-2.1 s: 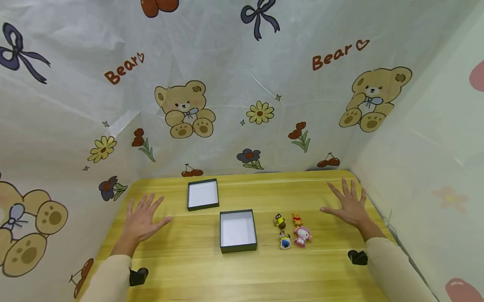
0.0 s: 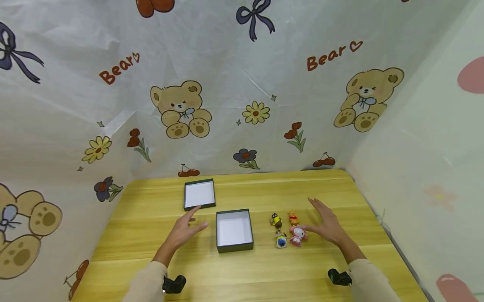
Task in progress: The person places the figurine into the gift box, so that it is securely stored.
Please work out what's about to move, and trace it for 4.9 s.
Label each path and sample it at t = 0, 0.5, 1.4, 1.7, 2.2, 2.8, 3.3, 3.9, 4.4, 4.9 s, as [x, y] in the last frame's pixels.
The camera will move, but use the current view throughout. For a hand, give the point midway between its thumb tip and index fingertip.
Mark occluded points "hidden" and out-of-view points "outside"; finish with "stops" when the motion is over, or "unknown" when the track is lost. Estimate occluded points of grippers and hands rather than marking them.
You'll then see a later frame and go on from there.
left hand: [207, 215] [210, 218] [217, 224] [219, 224] [221, 227] stops
right hand: [310, 214] [307, 217] [301, 225] [299, 227] stops

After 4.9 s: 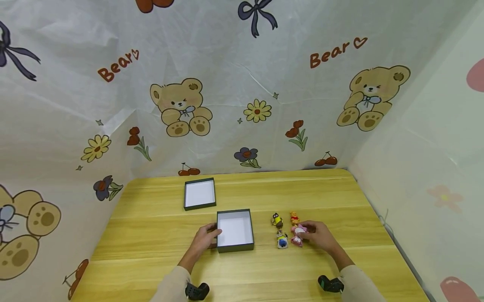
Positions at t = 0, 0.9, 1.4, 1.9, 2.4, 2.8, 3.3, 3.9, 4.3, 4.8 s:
pink and white figurine: [299, 235] [292, 223] [280, 219] [269, 215] [257, 214] [249, 216] [240, 219] [233, 223] [230, 228] [228, 233]
right hand: [302, 231] [294, 220] [283, 216] [271, 212] [259, 212] [250, 215] [241, 218] [234, 223] [231, 228] [229, 233]

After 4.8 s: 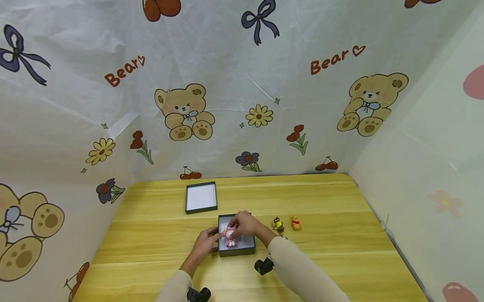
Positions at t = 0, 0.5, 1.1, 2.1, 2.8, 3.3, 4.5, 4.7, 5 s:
right hand: [231, 236] [228, 239] [230, 239] [230, 242] [232, 232] [254, 216] [279, 223] stops

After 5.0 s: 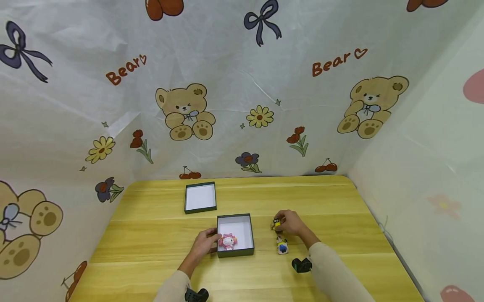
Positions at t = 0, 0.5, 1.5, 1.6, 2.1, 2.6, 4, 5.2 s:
yellow and black figurine: [277, 224] [277, 225] [269, 223] [267, 223] [262, 222] [258, 222] [244, 230] [242, 241]
right hand: [279, 225] [279, 224] [272, 221] [271, 220] [265, 219] [260, 218] [246, 227] [243, 240]

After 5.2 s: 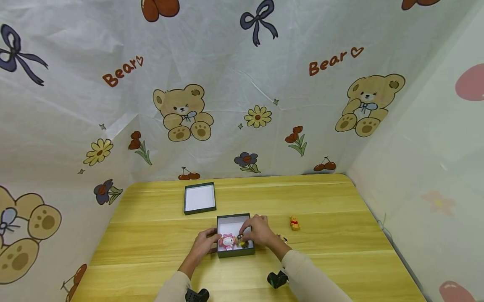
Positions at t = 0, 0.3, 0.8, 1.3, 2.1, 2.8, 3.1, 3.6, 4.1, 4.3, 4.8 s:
right hand: [243, 240] [244, 241] [244, 241] [244, 240] [247, 243] [244, 240] [244, 236] [254, 223] [273, 226] [278, 231] [281, 240]

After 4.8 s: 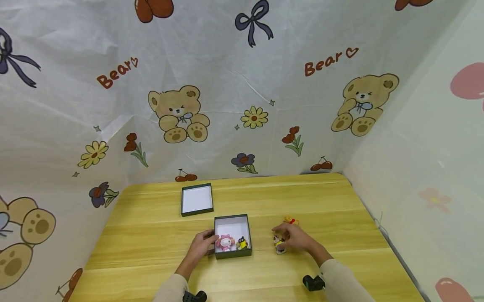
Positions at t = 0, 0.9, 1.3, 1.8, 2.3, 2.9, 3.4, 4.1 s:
white, yellow and blue figurine: [280, 244] [279, 244] [278, 244] [272, 240] [266, 232] [256, 225] [249, 224] [242, 228]
right hand: [278, 240] [279, 244] [278, 243] [273, 239] [266, 232] [257, 225] [250, 224] [243, 228]

